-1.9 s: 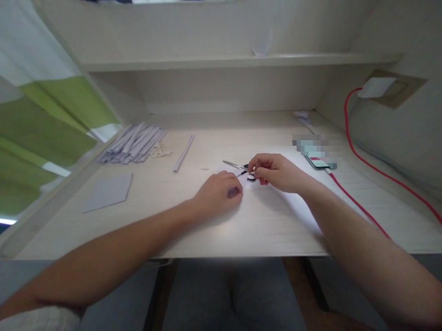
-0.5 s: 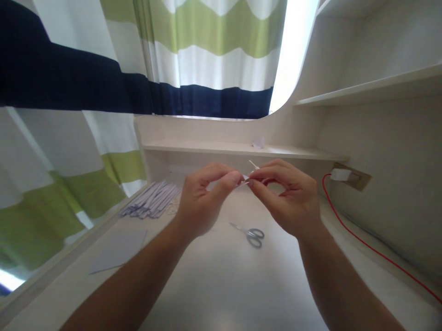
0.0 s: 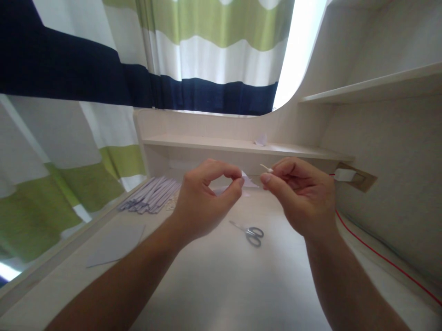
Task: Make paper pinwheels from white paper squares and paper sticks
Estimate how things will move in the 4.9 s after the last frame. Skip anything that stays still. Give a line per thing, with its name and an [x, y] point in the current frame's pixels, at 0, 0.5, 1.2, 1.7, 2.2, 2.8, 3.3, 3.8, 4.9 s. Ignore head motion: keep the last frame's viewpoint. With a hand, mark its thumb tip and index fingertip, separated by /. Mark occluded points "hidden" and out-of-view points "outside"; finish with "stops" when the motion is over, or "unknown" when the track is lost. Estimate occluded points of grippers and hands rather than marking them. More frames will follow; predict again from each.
slit white paper square: [245, 181] [241, 186] [238, 190] [240, 191] [241, 191] [236, 199] [238, 198] [243, 193] [234, 191]
small wooden toothpick: [266, 168] [255, 177] [251, 182] [252, 183] [255, 181] [253, 180] [252, 179] [251, 180] [247, 179]
left hand: [239, 180]/[243, 180] [237, 180]/[243, 181] [240, 184]/[248, 182] [245, 187]/[251, 180] [237, 182]/[242, 181] [244, 184]/[241, 179] [242, 182]/[244, 182] [243, 182]/[243, 184] [236, 183]/[240, 187]
right hand: [261, 175]/[271, 187] [253, 187]/[262, 182] [248, 190]/[259, 191] [248, 188]/[257, 189] [251, 184]/[254, 183] [250, 188]/[254, 183] [254, 185]/[256, 182] [255, 189]/[255, 187] [249, 184]/[247, 182]

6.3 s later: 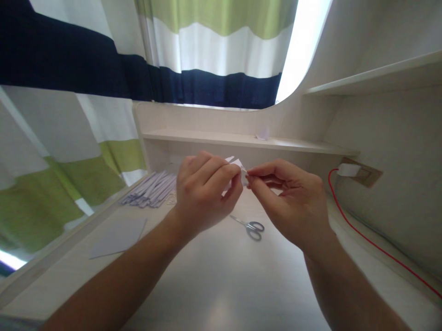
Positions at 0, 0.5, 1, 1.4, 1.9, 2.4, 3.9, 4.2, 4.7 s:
slit white paper square: [236, 175] [237, 181] [239, 181] [240, 182] [238, 196] [237, 195] [233, 196] stops
small wooden toothpick: [247, 172] [253, 167] [274, 169] [271, 169] [254, 174] [256, 183] [243, 195] hidden hidden
right hand: [251, 179]/[247, 177] [254, 171]/[260, 170] [273, 171]/[280, 167] [272, 170]/[278, 168] [259, 177]/[261, 174] [262, 184]/[263, 183] [255, 196]/[245, 196] [256, 193]/[247, 194] [258, 190]/[250, 193]

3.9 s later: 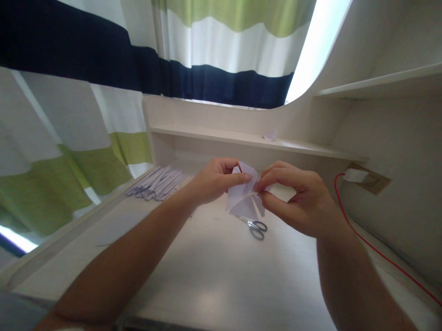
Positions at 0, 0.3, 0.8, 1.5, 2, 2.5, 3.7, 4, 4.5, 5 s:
slit white paper square: [244, 194] [245, 192] [243, 192] [245, 191] [246, 190] [244, 190] [252, 190] [252, 191] [251, 195] [250, 199]
small wooden toothpick: [255, 193] hidden hidden hidden hidden hidden [279, 165] [280, 168] [278, 174] [271, 182]
left hand: [258, 182]/[251, 179] [257, 180]/[251, 178] [255, 179]/[249, 177] [257, 178]/[252, 176] [255, 179]/[250, 175] [254, 178]/[250, 173] [248, 183]/[250, 178] [248, 185]/[250, 180] [246, 189]/[257, 177] [247, 189]/[258, 183]
right hand: [266, 195]/[257, 195] [268, 192]/[259, 192] [270, 189]/[262, 192] [268, 189]/[262, 191] [268, 188]/[263, 188] [269, 188]/[263, 187] [285, 165]/[287, 163] [283, 168]/[286, 166] [282, 173]/[285, 170] [274, 180]/[277, 179]

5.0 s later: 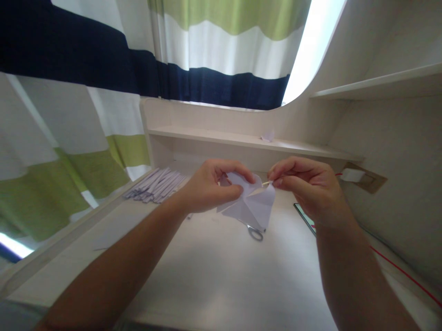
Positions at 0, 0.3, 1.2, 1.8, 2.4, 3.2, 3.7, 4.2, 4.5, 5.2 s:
slit white paper square: [247, 200] [247, 204] [241, 202] [237, 204] [238, 198] [237, 196] [245, 184] [243, 193] stops
small wooden toothpick: [267, 183] [262, 186] [254, 185] [253, 186] [257, 178] [257, 183] [268, 172] [261, 182] [257, 181] [256, 180]
left hand: [244, 191]/[255, 185] [258, 191]/[253, 188] [255, 188]/[251, 190] [249, 186]/[248, 187] [247, 183]/[246, 154] [246, 179]/[241, 155] [238, 172]/[237, 167] [243, 177]/[244, 178] [238, 179]/[249, 176] [248, 178]/[248, 178]
right hand: [270, 181]/[273, 180] [267, 185]/[268, 185] [258, 185]/[255, 186] [253, 189]/[256, 187] [254, 184]/[263, 182] [257, 189]/[258, 184] [266, 177]/[268, 173] [257, 189]/[260, 183] [256, 190]/[259, 184] [254, 184]/[256, 182]

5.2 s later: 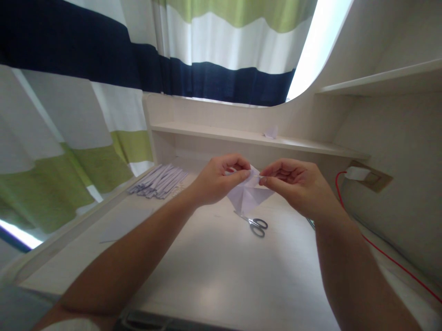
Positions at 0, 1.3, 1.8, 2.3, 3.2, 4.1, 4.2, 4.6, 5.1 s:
slit white paper square: [247, 190] [247, 192] [247, 192] [245, 196] [243, 198] [243, 203] [243, 203] [244, 205] [244, 207]
left hand: [251, 174]/[252, 174] [250, 175]/[256, 174] [255, 173]/[254, 175] [257, 175]/[253, 178] [259, 179]/[253, 181] stops

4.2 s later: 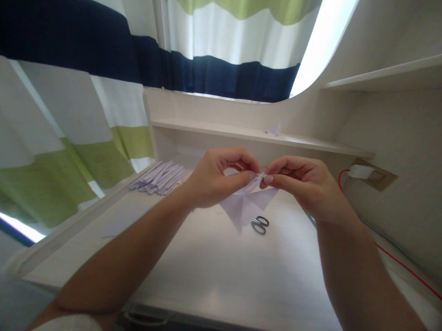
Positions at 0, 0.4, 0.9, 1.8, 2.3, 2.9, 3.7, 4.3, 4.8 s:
slit white paper square: [245, 200] [246, 202] [246, 204] [243, 207] [246, 197] [241, 185] [246, 169] [249, 164] [249, 154]
small wooden toothpick: [262, 175] [262, 177] [262, 177] [262, 180] [273, 171] [267, 172] [272, 165] [278, 153] [275, 150]
left hand: [258, 177]/[260, 175] [258, 175]/[259, 173] [260, 176]/[257, 172] [259, 177]/[258, 175] [256, 166]/[251, 148] [255, 165]/[248, 166] [246, 153]/[232, 143] [244, 154]/[238, 156] [245, 150]/[241, 155]
right hand: [260, 181]/[265, 178] [259, 182]/[264, 178] [259, 183]/[263, 180] [261, 189]/[265, 181] [271, 177]/[278, 172] [267, 178]/[273, 170] [272, 168]/[275, 163] [278, 155]/[282, 152] [276, 152]/[279, 150]

